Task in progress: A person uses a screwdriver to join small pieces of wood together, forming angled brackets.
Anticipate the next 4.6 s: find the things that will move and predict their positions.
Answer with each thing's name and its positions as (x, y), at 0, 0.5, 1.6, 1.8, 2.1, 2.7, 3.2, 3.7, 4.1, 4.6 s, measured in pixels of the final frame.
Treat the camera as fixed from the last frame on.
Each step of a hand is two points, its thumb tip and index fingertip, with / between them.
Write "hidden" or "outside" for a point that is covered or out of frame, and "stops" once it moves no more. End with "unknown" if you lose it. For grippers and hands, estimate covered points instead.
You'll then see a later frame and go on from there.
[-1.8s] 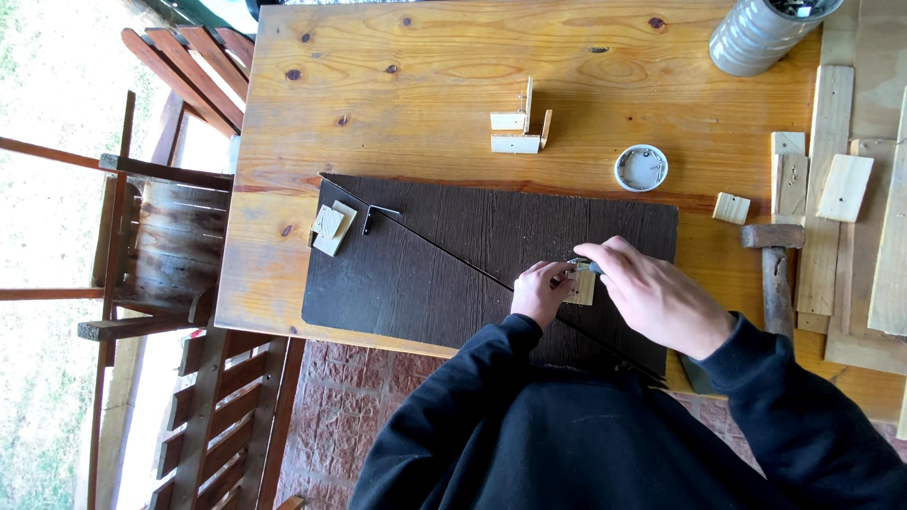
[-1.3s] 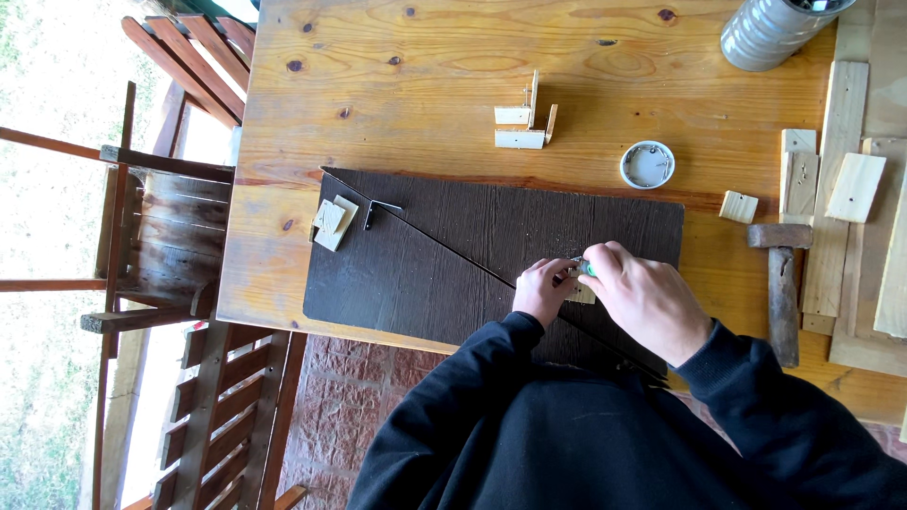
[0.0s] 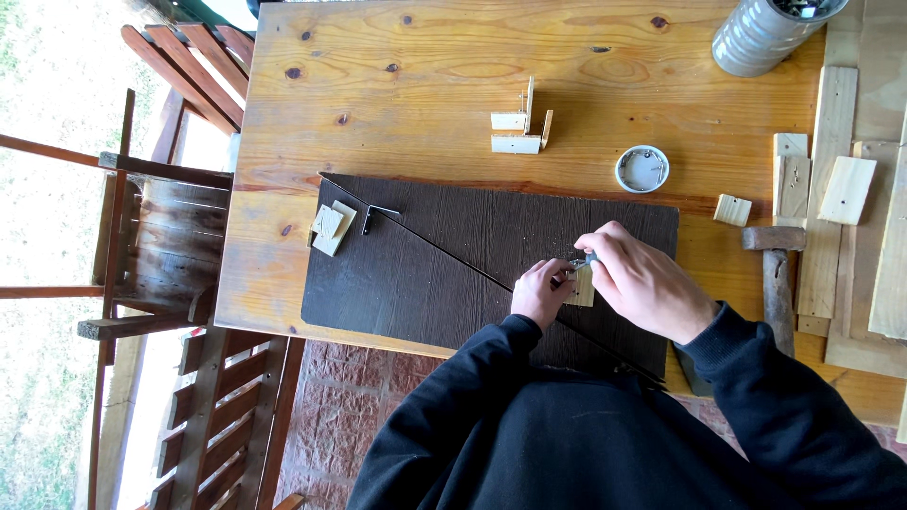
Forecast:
screwdriver with green and black handle: (587, 259) (575, 266) (646, 244) (653, 252) (694, 250) (721, 252) (703, 241) (715, 254) stops
right hand: (594, 264)/(582, 249) (577, 272)/(576, 268) (630, 244)/(642, 233) (646, 245)/(658, 232) (689, 245)/(705, 228) (697, 283)/(691, 263) (699, 277)/(707, 261) (672, 167)/(672, 167) (656, 172)/(659, 175) (626, 249)/(626, 253)

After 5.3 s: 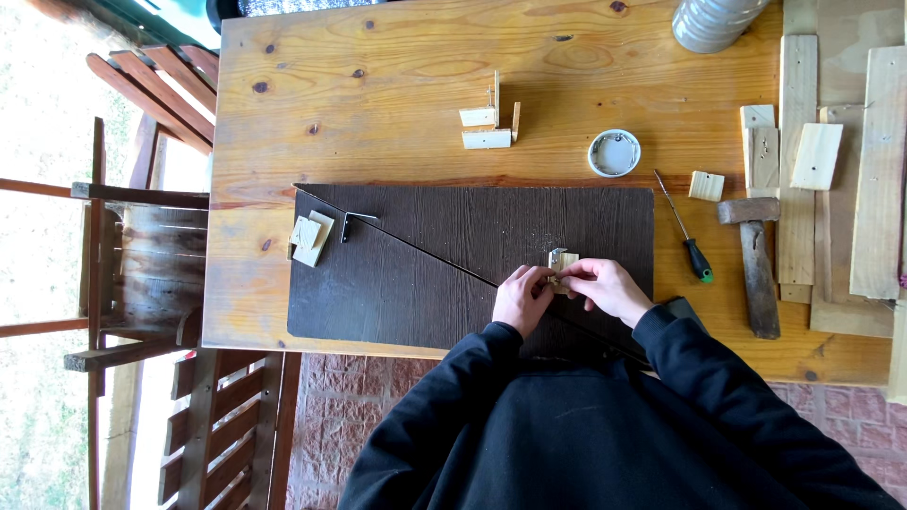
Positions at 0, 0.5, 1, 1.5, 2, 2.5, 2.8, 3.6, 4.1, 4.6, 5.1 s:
screwdriver with green and black handle: (685, 234) (685, 234) (680, 228) (696, 235) (634, 274) (606, 274) (593, 274) (552, 290) (537, 292) stops
right hand: (565, 281)/(562, 277) (558, 283)/(557, 282) (676, 244)/(684, 232) (710, 249)/(716, 250) (665, 283)/(655, 261) (649, 269)/(631, 254) (645, 268)/(619, 253) (589, 288)/(592, 286) (577, 281)/(580, 281) (562, 292)/(546, 269) (560, 283)/(548, 267)

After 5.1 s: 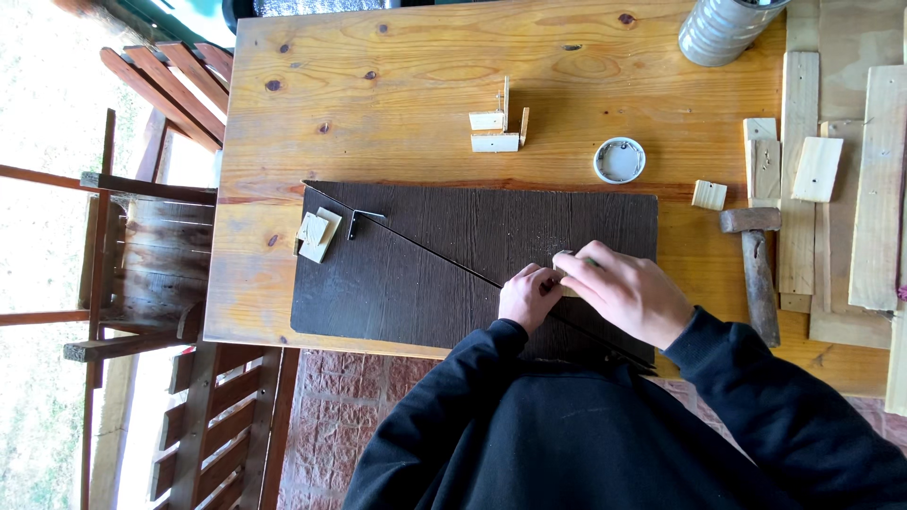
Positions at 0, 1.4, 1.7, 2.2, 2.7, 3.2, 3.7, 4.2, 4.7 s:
screwdriver with green and black handle: (558, 280) (583, 281) stops
right hand: (570, 280)/(559, 263) (595, 286)/(592, 288) (598, 284)/(594, 285) (589, 283)/(587, 274) (589, 279)/(582, 266) (589, 280)/(585, 265) (581, 278)/(576, 263) (588, 282)/(584, 275) (591, 278)/(591, 278)

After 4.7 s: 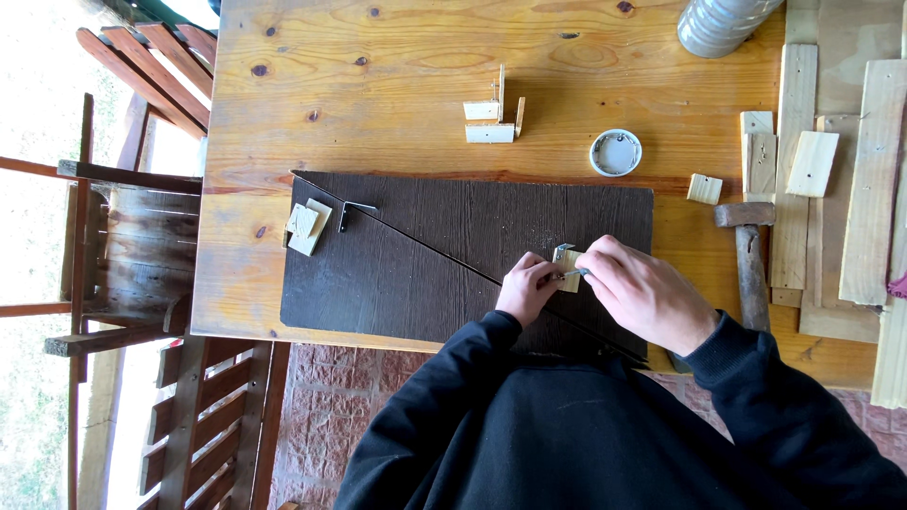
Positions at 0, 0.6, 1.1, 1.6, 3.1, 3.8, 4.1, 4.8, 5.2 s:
right hand: (588, 274)/(588, 274) (585, 282)/(586, 283) (589, 280)/(601, 266) (586, 282)/(580, 275) (582, 281)/(563, 265) (587, 276)/(574, 257) (585, 276)/(580, 260) (586, 281)/(578, 264) (564, 278)/(573, 261)

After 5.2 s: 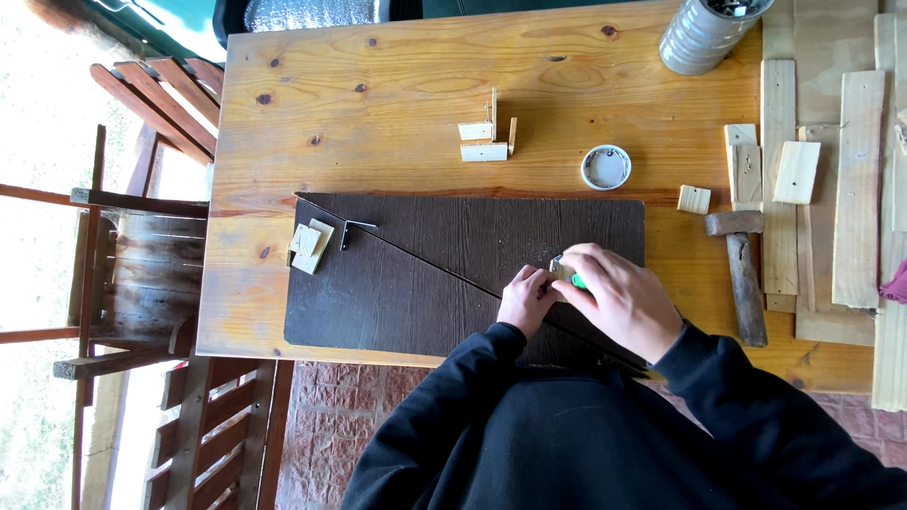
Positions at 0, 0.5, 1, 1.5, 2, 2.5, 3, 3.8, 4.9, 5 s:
left hand: (557, 291)/(555, 283) (558, 290)/(558, 283) (557, 289)/(558, 286) (548, 233)/(562, 229) (661, 249)/(645, 209) (673, 273)/(668, 223) (674, 295)/(685, 229) (663, 289)/(668, 212) (664, 291)/(684, 232) (664, 291)/(687, 233)
right hand: (558, 287)/(566, 269) (573, 292)/(568, 281) (568, 290)/(587, 283) (571, 282)/(566, 264) (579, 268)/(581, 263) (617, 279)/(620, 274) (616, 289)/(619, 282) (613, 296)/(616, 287) (584, 277)/(589, 266) (583, 277)/(589, 266)

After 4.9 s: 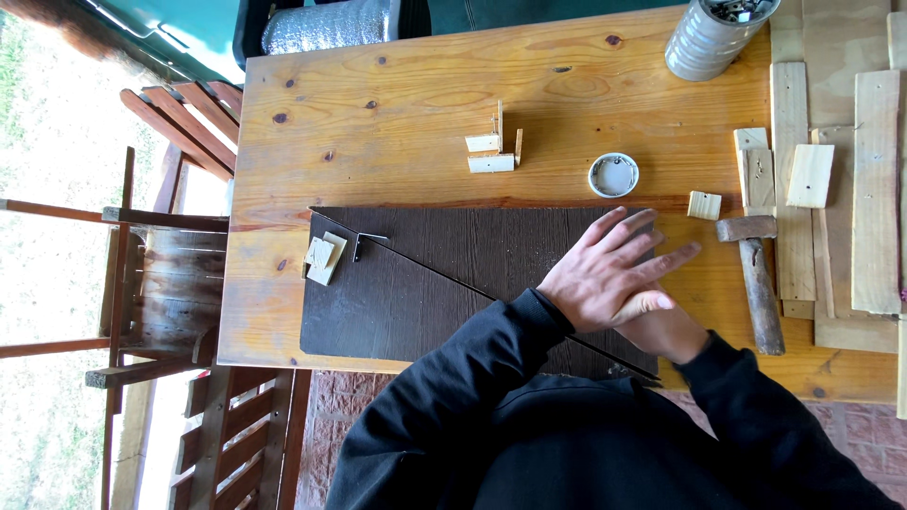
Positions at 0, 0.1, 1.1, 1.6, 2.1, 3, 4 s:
small wood piece with metal angle bracket: hidden hidden (567, 309) (571, 310) (575, 307) (575, 306) (543, 285)
left hand: (672, 312)/(691, 252) (672, 312)/(694, 253) (570, 324)/(563, 292) (573, 324)/(567, 295) (573, 322)/(567, 294) (577, 322)/(568, 296) (439, 292)/(430, 273)
right hand: (594, 294)/(598, 283) (593, 294)/(598, 283) (591, 299)/(593, 302) (598, 296)/(610, 309) (600, 297)/(599, 290) (596, 308)/(607, 302) (700, 301)/(711, 301)

